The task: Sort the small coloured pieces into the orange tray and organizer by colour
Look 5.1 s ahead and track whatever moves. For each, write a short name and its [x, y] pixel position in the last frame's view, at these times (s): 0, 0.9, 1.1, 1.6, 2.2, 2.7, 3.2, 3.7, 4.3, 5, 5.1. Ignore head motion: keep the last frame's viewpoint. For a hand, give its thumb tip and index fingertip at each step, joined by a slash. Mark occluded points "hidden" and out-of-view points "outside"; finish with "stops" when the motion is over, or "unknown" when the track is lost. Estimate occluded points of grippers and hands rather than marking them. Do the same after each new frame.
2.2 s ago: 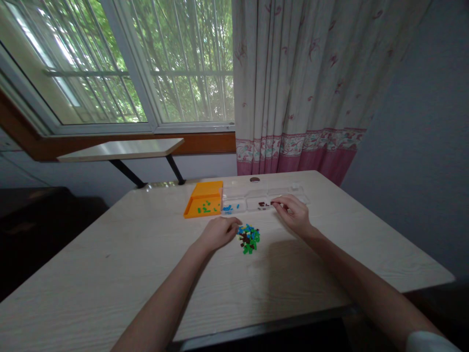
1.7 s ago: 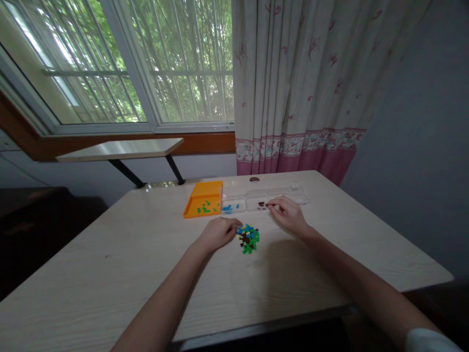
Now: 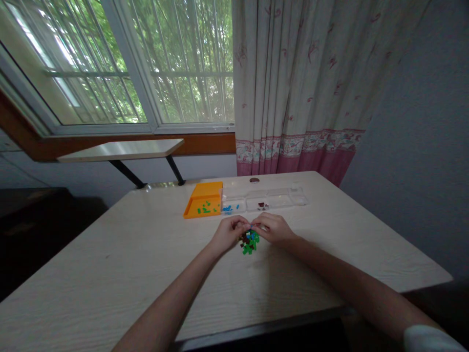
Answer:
small blue piece: [250, 228] [238, 215] [232, 209] [236, 212] [228, 205] hidden hidden hidden hidden hidden hidden
small yellow piece: hidden hidden hidden hidden hidden hidden hidden [252, 227] [251, 225] [255, 221] [260, 213]
left hand: [250, 226]/[249, 228] [239, 217]/[239, 214] [232, 214]/[232, 209] [234, 216]/[233, 212] [228, 208]/[226, 206] [223, 209]/[222, 207] [247, 226]/[248, 227] [250, 230]/[251, 230] [249, 228]/[249, 229] [246, 225]/[247, 225] [242, 224]/[243, 225]
right hand: [254, 229]/[252, 226] [259, 224]/[255, 224] [261, 226]/[252, 223] [259, 228]/[254, 227] [258, 227]/[256, 227] [259, 223]/[257, 223] [258, 224]/[256, 223] [256, 229]/[253, 227] [256, 228]/[254, 225] [259, 222]/[258, 221] [264, 217]/[262, 216]

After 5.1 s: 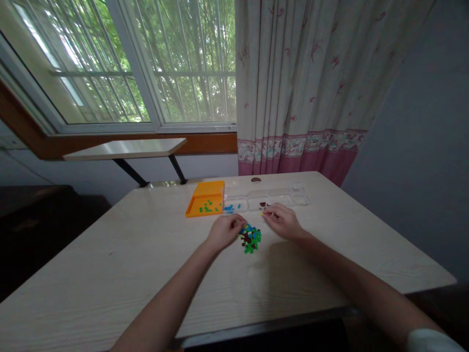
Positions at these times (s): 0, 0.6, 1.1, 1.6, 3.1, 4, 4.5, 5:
small yellow piece: [262, 212] [270, 204] [267, 208] [289, 194] hidden hidden hidden hidden
small yellow piece: hidden hidden hidden hidden hidden [254, 225] [272, 207] [272, 206]
left hand: [243, 223]/[244, 224] [237, 226]/[240, 227] [239, 228]/[242, 228] [238, 229]/[242, 229] [254, 224]/[254, 226] [254, 226]/[254, 227] [236, 223]/[235, 227] [232, 230]/[235, 230]
right hand: [265, 216]/[264, 215] [275, 207]/[273, 207] [272, 211]/[270, 209] [291, 196]/[290, 195] [256, 226]/[255, 225] [257, 226]/[255, 225] [275, 208]/[273, 208] [276, 207]/[274, 206]

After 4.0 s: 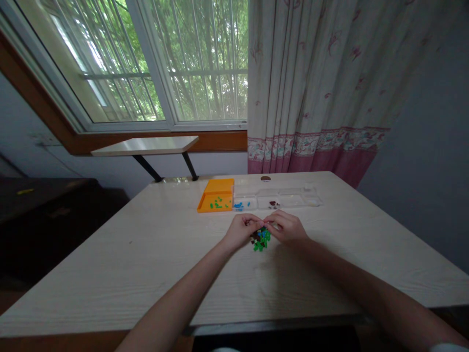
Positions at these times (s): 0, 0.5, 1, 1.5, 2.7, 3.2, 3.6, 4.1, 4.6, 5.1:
small yellow piece: [264, 223] [283, 205] [283, 205] [309, 190] hidden hidden hidden hidden hidden hidden
small white piece: hidden hidden hidden hidden hidden [261, 226] [261, 227] [261, 227] [272, 212] [275, 209]
left hand: [264, 224]/[264, 225] [246, 220]/[245, 224] [241, 227]/[245, 227] [244, 230]/[249, 229] [252, 224]/[254, 226] [258, 226]/[260, 229] [258, 226]/[260, 229] [259, 227]/[260, 229] [249, 222]/[250, 225] [249, 220]/[245, 224]
right hand: [267, 224]/[265, 223] [286, 207]/[284, 207] [287, 206]/[285, 205] [312, 191]/[312, 191] [267, 224]/[264, 221] [265, 227]/[264, 226] [265, 230]/[264, 228] [265, 228]/[264, 228] [275, 214]/[274, 213] [279, 211]/[278, 210]

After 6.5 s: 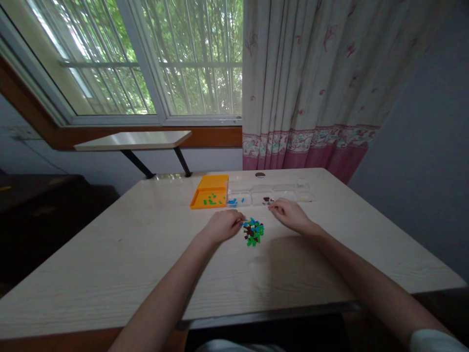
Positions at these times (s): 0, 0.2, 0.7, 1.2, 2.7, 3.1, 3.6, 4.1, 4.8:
small blue piece: hidden hidden hidden hidden [257, 222] [241, 203] [241, 201] [237, 200] [233, 201]
left hand: [240, 222]/[243, 223] [239, 224]/[241, 225] [243, 218]/[244, 218] [253, 220]/[254, 223] [255, 223]/[257, 222] [241, 207]/[242, 205] [238, 204]/[238, 202] [236, 203]/[236, 203] [231, 202]/[231, 200]
right hand: [274, 209]/[270, 209] [266, 218]/[261, 219] [263, 222]/[259, 221] [260, 223]/[259, 222] [261, 223]/[259, 222] [263, 219]/[261, 220] [264, 220]/[262, 220] [266, 225]/[265, 226] [262, 236]/[262, 234]

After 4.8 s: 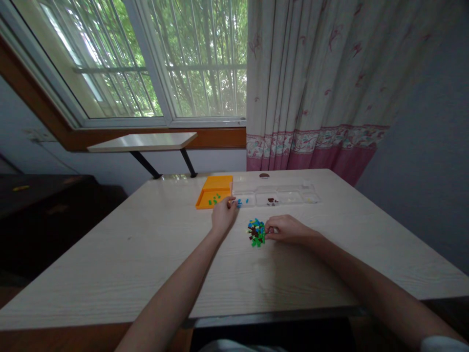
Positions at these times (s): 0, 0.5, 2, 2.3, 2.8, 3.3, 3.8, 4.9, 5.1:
small green piece: hidden hidden [262, 220] [247, 201] [247, 202] [215, 196] hidden hidden hidden
left hand: [236, 202]/[235, 200] [256, 220]/[258, 220] [258, 220]/[259, 217] [246, 206]/[246, 202] [245, 207]/[246, 202] [214, 197]/[214, 192] [257, 219]/[258, 222] [264, 224]/[262, 221] [263, 223]/[263, 219]
right hand: [267, 237]/[266, 234] [268, 223]/[266, 222] [265, 218]/[267, 217] [270, 227]/[265, 223] [271, 230]/[263, 228] [270, 230]/[266, 228] [268, 224]/[267, 220] stops

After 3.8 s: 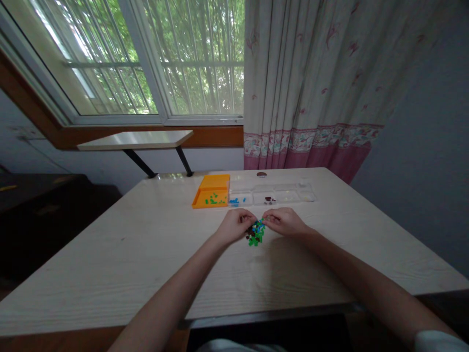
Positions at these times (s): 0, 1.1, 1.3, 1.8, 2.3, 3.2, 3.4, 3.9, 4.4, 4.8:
small green piece: hidden [261, 220] [261, 219] [262, 219] [248, 205] [230, 192] [215, 196] hidden hidden hidden
left hand: [254, 218]/[255, 221] [261, 223]/[259, 220] [260, 222]/[260, 218] [258, 221]/[261, 218] [245, 207]/[247, 206] [227, 196]/[227, 194] [214, 196]/[214, 197] [252, 216]/[254, 217] [259, 220]/[258, 222] [256, 221]/[258, 222]

